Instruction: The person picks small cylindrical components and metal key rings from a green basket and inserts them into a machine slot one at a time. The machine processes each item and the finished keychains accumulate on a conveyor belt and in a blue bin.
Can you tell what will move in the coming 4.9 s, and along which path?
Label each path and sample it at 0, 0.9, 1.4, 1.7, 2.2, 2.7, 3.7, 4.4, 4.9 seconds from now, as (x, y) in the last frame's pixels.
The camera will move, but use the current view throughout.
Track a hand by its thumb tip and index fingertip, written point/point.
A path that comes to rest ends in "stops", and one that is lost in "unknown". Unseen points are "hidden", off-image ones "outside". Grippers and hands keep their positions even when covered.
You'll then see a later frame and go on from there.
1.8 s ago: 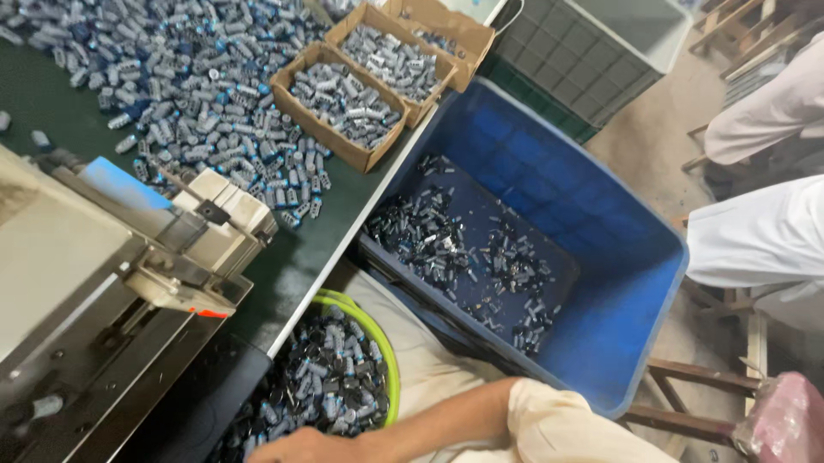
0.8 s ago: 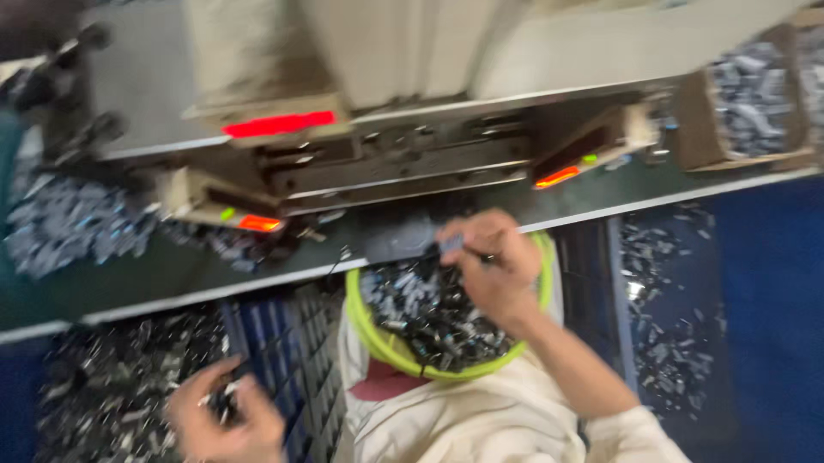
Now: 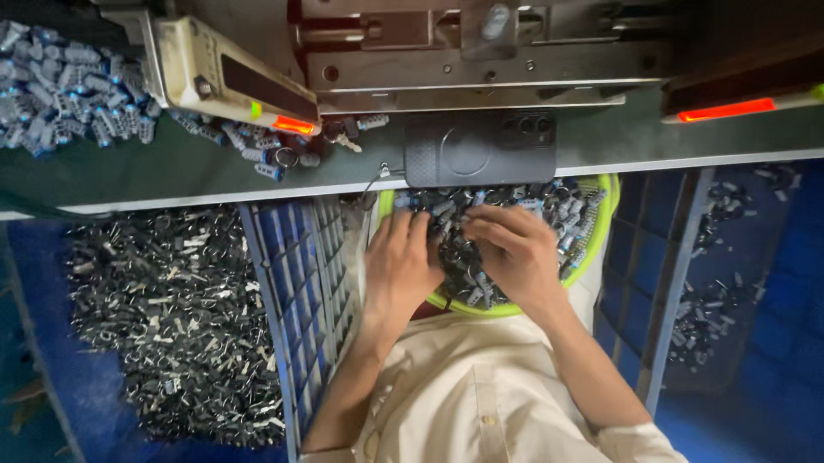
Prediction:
grey lock cylinder with blue cap: hidden (480, 259) (558, 164) (535, 115) (495, 29) hidden hidden hidden hidden
left hand: (431, 242)/(425, 221) (467, 277)/(459, 261) (432, 270)/(435, 258) (417, 281)/(433, 289) (434, 274)/(436, 263) (472, 284)/(488, 270) (479, 278)/(495, 253) (451, 248)/(454, 224) (455, 238)/(452, 213)
right hand: (481, 235)/(467, 227) (488, 265)/(504, 253) (547, 160)/(578, 149) unknown

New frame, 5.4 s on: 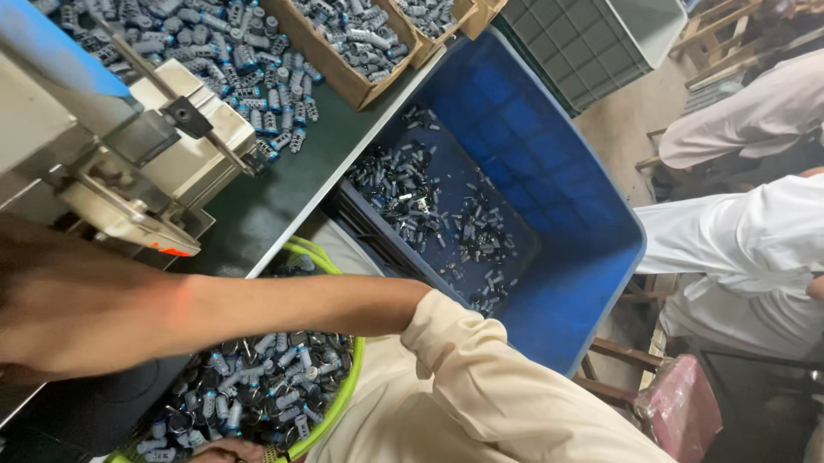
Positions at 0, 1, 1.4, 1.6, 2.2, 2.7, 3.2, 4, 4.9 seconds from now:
grey lock cylinder with blue cap: hidden (282, 378) (268, 378) (243, 278) (5, 278) (15, 272) (15, 272) hidden hidden
black-headed keys on ring: hidden (224, 444) outside hidden hidden hidden hidden hidden hidden
grey lock cylinder with blue cap: hidden hidden hidden hidden hidden (247, 435) (274, 387) hidden (10, 279)
left hand: (241, 410)/(210, 406) (242, 421)/(223, 425) outside outside (241, 339)/(219, 347) (265, 426)/(242, 423) (267, 418)/(243, 413) outside/(224, 449) (230, 430)/(207, 438)

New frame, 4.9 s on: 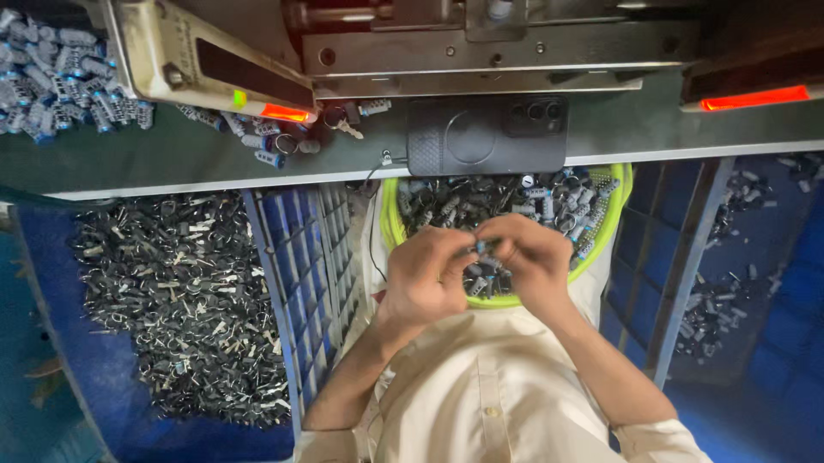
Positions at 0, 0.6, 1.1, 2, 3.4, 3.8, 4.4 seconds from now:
grey lock cylinder with blue cap: (482, 247) (532, 161) hidden hidden hidden hidden hidden
left hand: (473, 251)/(466, 241) (432, 263)/(440, 255) (498, 216)/(493, 199) (481, 244)/(475, 235) (428, 266)/(451, 269) (435, 278)/(448, 280) (482, 259)/(479, 247)
right hand: (492, 249)/(495, 232) (518, 175)/(540, 171) (545, 28)/(512, 21) (496, 265)/(505, 215) unknown

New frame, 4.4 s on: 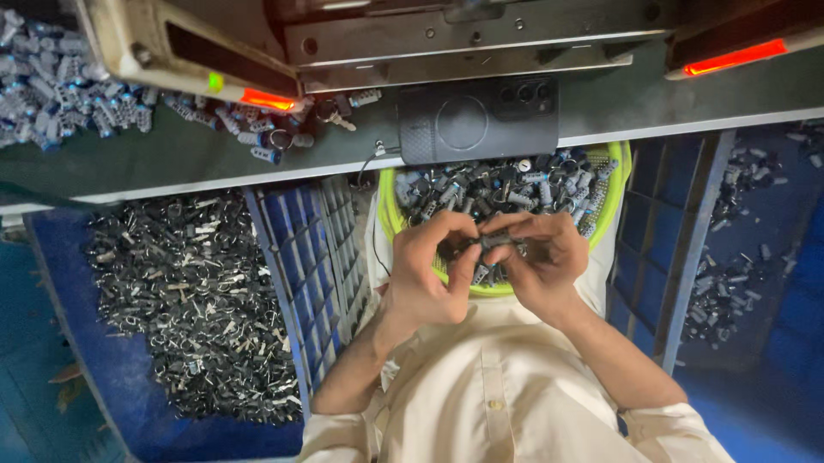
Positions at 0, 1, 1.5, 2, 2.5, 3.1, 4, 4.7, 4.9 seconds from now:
grey lock cylinder with blue cap: (496, 239) (494, 243) (494, 245) (499, 271) (501, 292) (499, 302) hidden hidden hidden
left hand: (475, 247)/(472, 234) (487, 233)/(485, 231) (478, 246)/(481, 233) (487, 277)/(492, 274) (489, 318)/(486, 304) (492, 309)/(494, 309) (436, 235)/(437, 229) (483, 225)/(488, 211) (483, 224)/(482, 214)
right hand: (496, 241)/(521, 230) (491, 242)/(493, 226) (490, 249)/(488, 232) (492, 272)/(504, 254) (507, 299)/(523, 279) (504, 298)/(504, 284) (501, 224)/(492, 221) (520, 228)/(547, 199) (490, 237)/(510, 203)

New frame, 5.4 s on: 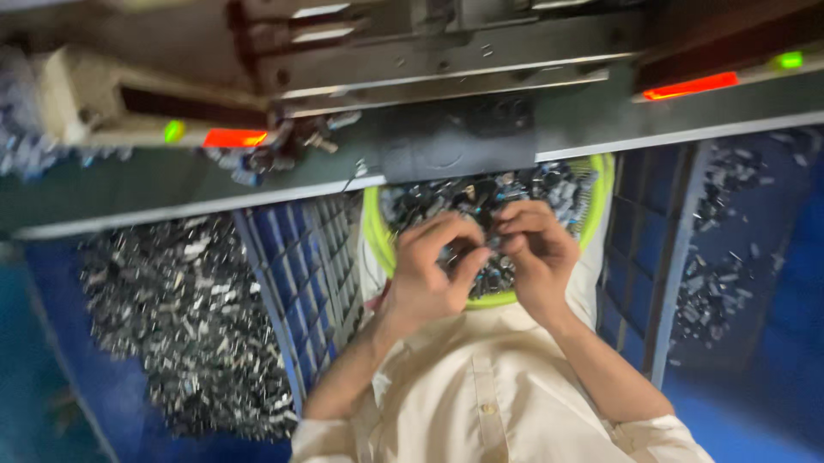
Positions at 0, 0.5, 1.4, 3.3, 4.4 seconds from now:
left hand: (484, 249)/(476, 241) (477, 283)/(482, 269) (413, 280)/(416, 274) (452, 265)/(453, 247) (462, 266)/(450, 241)
right hand: (505, 238)/(507, 230) (497, 243)/(510, 228) (481, 40)/(452, 16) (484, 24)/(461, 32) (489, 216)/(484, 185)

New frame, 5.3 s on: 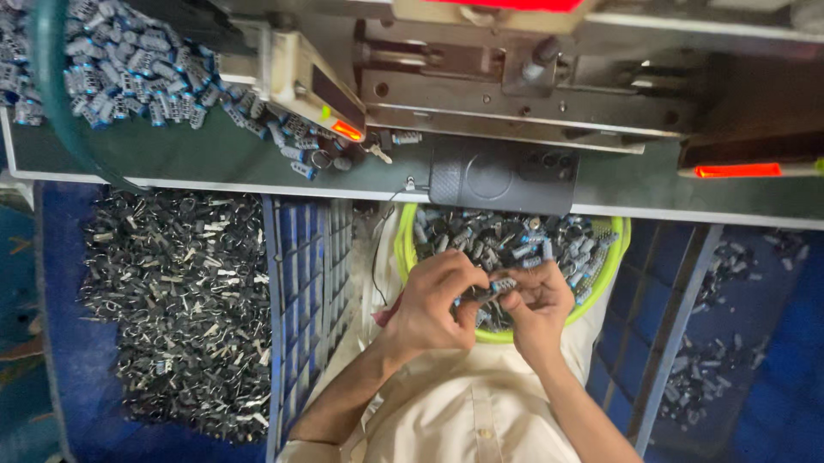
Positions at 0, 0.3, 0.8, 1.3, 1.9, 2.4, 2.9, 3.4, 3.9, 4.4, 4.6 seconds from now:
grey lock cylinder with blue cap: (502, 286) (564, 258) (546, 56) (536, 69) (536, 69) hidden hidden hidden hidden hidden hidden
grey lock cylinder with blue cap: hidden hidden hidden hidden (488, 277) (494, 227) (501, 161) (512, 69) (512, 69) hidden hidden
grey lock cylinder with blue cap: hidden hidden hidden hidden hidden hidden hidden (483, 278) (505, 279) (488, 287) (520, 257)
black-headed keys on ring: hidden hidden hidden hidden hidden hidden hidden hidden (477, 278) (456, 286) (443, 284)
left hand: (474, 291)/(483, 280) (467, 274)/(475, 266) (451, 273)/(461, 278) (436, 284)/(445, 285) (461, 284)/(471, 277) (418, 270)/(416, 255) (473, 246)/(466, 231) (475, 287)/(467, 276) (493, 285)/(488, 270) (469, 290)/(466, 281) (454, 280)/(454, 277)
right hand: (503, 289)/(521, 276) (560, 260)/(579, 254) (583, 77)/(588, 51) (492, 279)/(501, 230) (490, 282)/(507, 269) (541, 151)/(558, 157) unknown

